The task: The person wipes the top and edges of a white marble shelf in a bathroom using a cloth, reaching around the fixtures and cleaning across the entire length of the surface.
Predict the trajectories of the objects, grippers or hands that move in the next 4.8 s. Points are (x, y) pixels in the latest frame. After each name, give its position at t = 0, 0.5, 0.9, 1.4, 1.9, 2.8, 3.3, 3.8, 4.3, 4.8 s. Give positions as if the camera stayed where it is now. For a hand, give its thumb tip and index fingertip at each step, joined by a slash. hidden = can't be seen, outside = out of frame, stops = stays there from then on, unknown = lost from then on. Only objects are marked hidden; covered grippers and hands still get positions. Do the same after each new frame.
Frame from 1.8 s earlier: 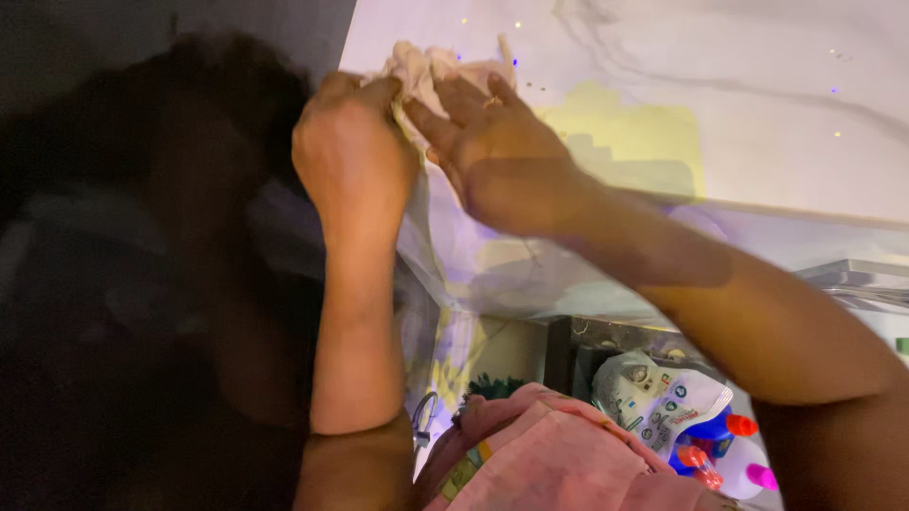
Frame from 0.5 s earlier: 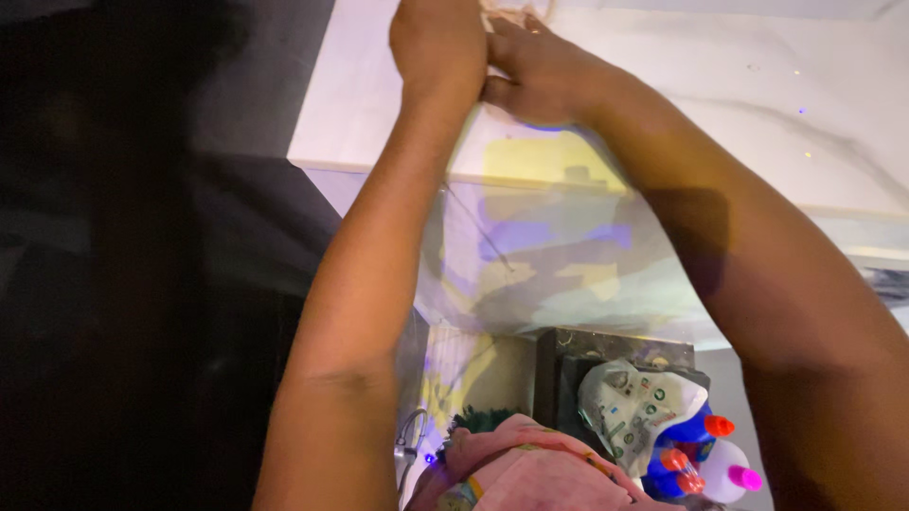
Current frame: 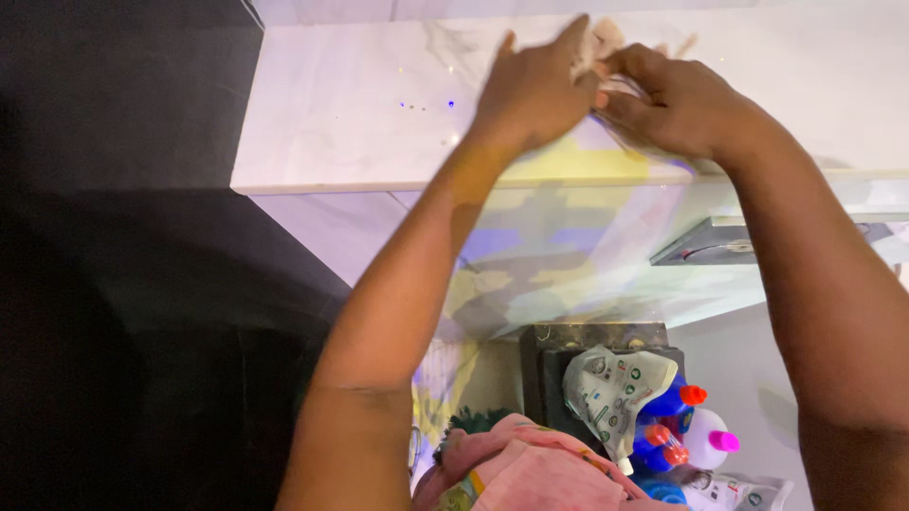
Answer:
crumpled beige cleaning cloth: (608, 60) (607, 77) (888, 88) (681, 109) (697, 106) outside (808, 82) outside outside outside
left hand: (602, 81)/(579, 14) (551, 95)/(514, 45) (580, 121)/(525, 62) (580, 115)/(528, 58) (585, 114)/(536, 60) (745, 146)/(708, 88) (738, 145)/(700, 88) (744, 143)/(702, 82) (739, 141)/(696, 81) (743, 144)/(706, 83)
right hand: (595, 110)/(607, 67) (601, 110)/(598, 83) (892, 118)/(892, 82) (669, 141)/(681, 114) (701, 150)/(699, 96) outside (825, 111)/(824, 62) outside outside outside

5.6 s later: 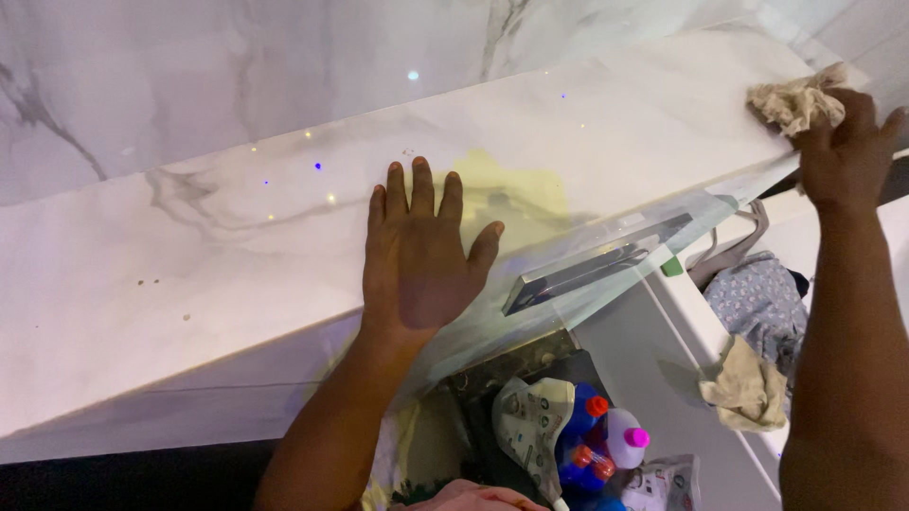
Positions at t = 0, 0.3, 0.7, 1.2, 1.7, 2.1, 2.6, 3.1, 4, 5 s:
crumpled beige cleaning cloth: (800, 102) (751, 123) (649, 156) (532, 204) (629, 160) (326, 279) (478, 216) (461, 143) (52, 254) outside
left hand: (495, 227)/(451, 175) (491, 226)/(447, 174) (488, 223)/(442, 173) (484, 236)/(441, 178) (161, 304)/(105, 268) (143, 304)/(72, 279) (130, 320)/(61, 288) (117, 334)/(41, 308) (75, 393)/outside (38, 439)/outside
right hand: (810, 118)/(831, 101) (772, 133)/(773, 118) (672, 170)/(661, 150) (557, 234)/(545, 195) (632, 191)/(638, 165) (334, 309)/(323, 267) (504, 251)/(488, 206) (481, 176)/(465, 118) (112, 291)/(25, 267) outside

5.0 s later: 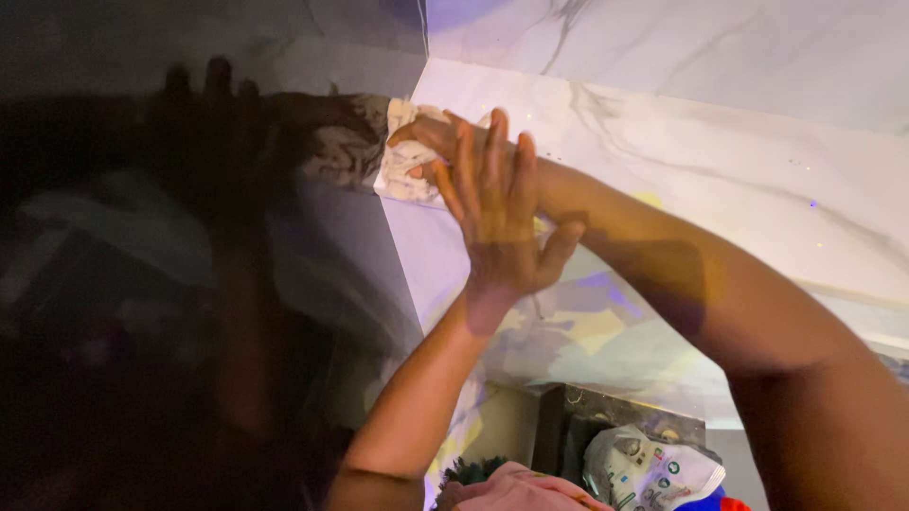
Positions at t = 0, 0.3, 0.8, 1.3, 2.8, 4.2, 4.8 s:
crumpled beige cleaning cloth: (413, 149) (448, 143) (512, 181) (741, 245) (833, 253) (885, 187) outside
left hand: (578, 217)/(516, 133) (481, 213)/(437, 126) (500, 117)/(496, 99) (538, 154)/(502, 129) (513, 123)/(485, 126) (688, 232)/(637, 167) (744, 240)/(679, 160)
right hand: (425, 186)/(407, 145) (426, 194)/(417, 147) (492, 234)/(496, 177) (738, 282)/(749, 235) (825, 283)/(839, 241) (898, 203)/outside outside

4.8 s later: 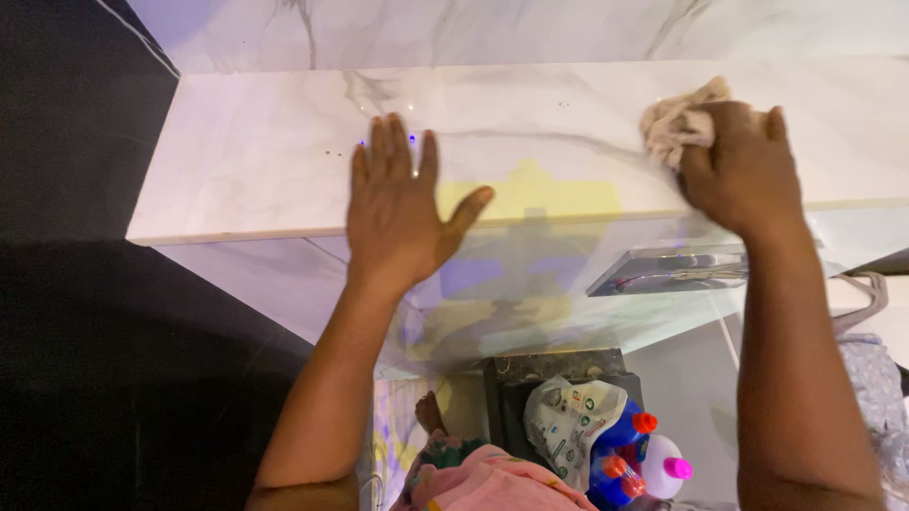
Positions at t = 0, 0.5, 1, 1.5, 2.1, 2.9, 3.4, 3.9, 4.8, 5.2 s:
crumpled beige cleaning cloth: (689, 124) (696, 147) (820, 138) (698, 151) (871, 142) outside outside (814, 140) (644, 130) (530, 122)
left hand: (495, 192)/(428, 132) (590, 205)/(547, 142) (595, 203)/(549, 142) (707, 183)/(634, 127) (704, 198)/(656, 131) (706, 198)/(656, 134) (709, 204)/(653, 139) (715, 207)/(661, 138) (355, 160)/(310, 143) (309, 153)/(247, 108)
right hand: (699, 146)/(704, 114) (705, 179)/(710, 141) (829, 176)/(837, 149) (681, 186)/(690, 152) (893, 167)/(899, 146) outside outside (820, 164)/(829, 143) (636, 162)/(638, 103) (531, 159)/(515, 104)

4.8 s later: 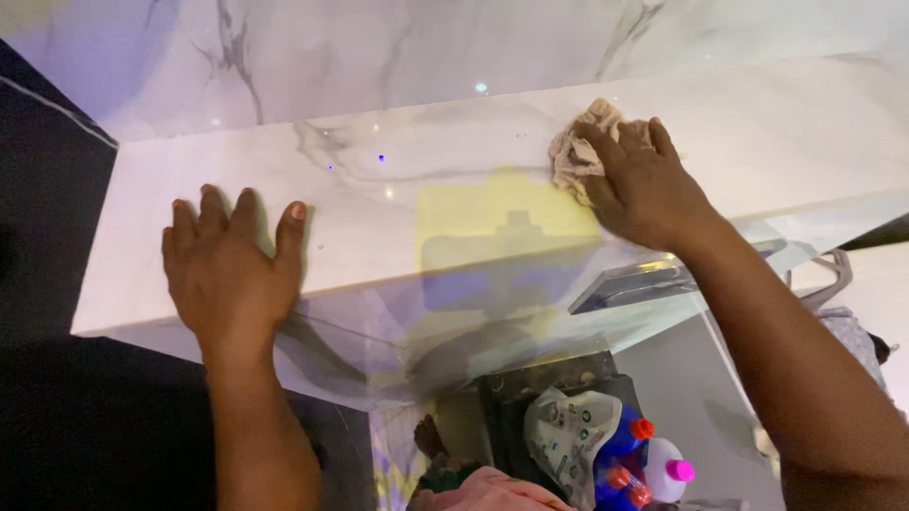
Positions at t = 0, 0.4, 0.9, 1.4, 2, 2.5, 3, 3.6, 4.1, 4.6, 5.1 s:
crumpled beige cleaning cloth: (592, 148) (478, 149) (314, 240) (200, 218) (150, 168) (303, 149) (446, 124) (579, 120) (370, 203) (158, 287) (103, 297)
left hand: (298, 209)/(250, 193) (241, 212)/(172, 168) (187, 294)/(82, 222) (210, 295)/(89, 247) (242, 222)/(157, 184) (253, 209)/(182, 184) (257, 208)/(194, 188) (265, 205)/(208, 187) (652, 433)/(642, 343) (695, 481)/(675, 421) (509, 466)/(527, 407)
right hand: (589, 180)/(584, 121) (483, 187)/(461, 132) (340, 280)/(281, 228) (239, 278)/(188, 238) (174, 210)/(141, 166) (320, 166)/(300, 116) (460, 138)/(451, 92) (585, 136)/(587, 93) (379, 240)/(361, 190) (173, 329)/(135, 272) (143, 320)/(71, 294)

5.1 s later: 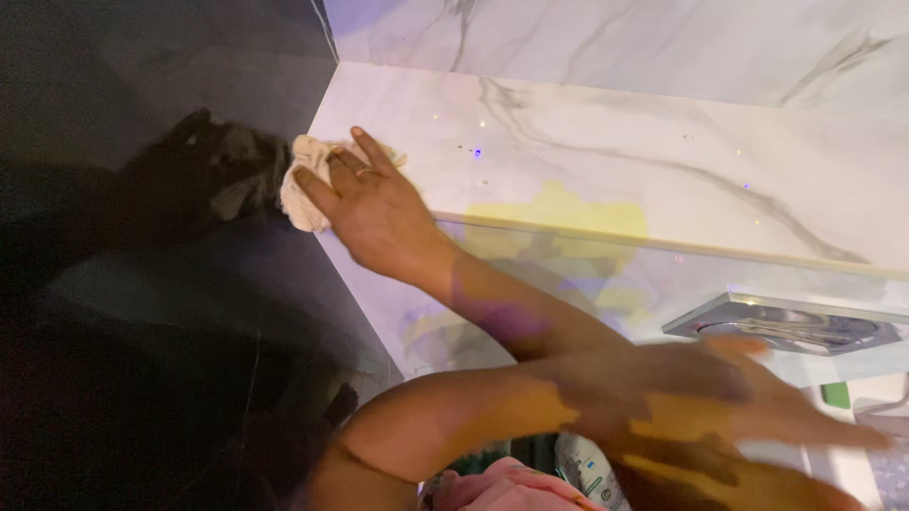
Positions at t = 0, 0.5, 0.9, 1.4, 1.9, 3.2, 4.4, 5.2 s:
crumpled beige cleaning cloth: (321, 177) (423, 186) (502, 197) (704, 217) (708, 190) (870, 151) (862, 162) (862, 162)
left hand: (739, 429)/(744, 385) (393, 161)/(414, 139) (450, 133)/(411, 104) (445, 120)/(412, 109) (451, 131)/(406, 108) (577, 113)/(559, 114) (689, 115)/(694, 105) (685, 134)/(689, 108)
right hand: (339, 209)/(302, 166) (425, 235)/(411, 174) (504, 243)/(499, 175) (708, 250)/(722, 201) (694, 222)/(707, 171) (875, 172)/outside (867, 176)/(893, 141) (866, 175)/(891, 143)

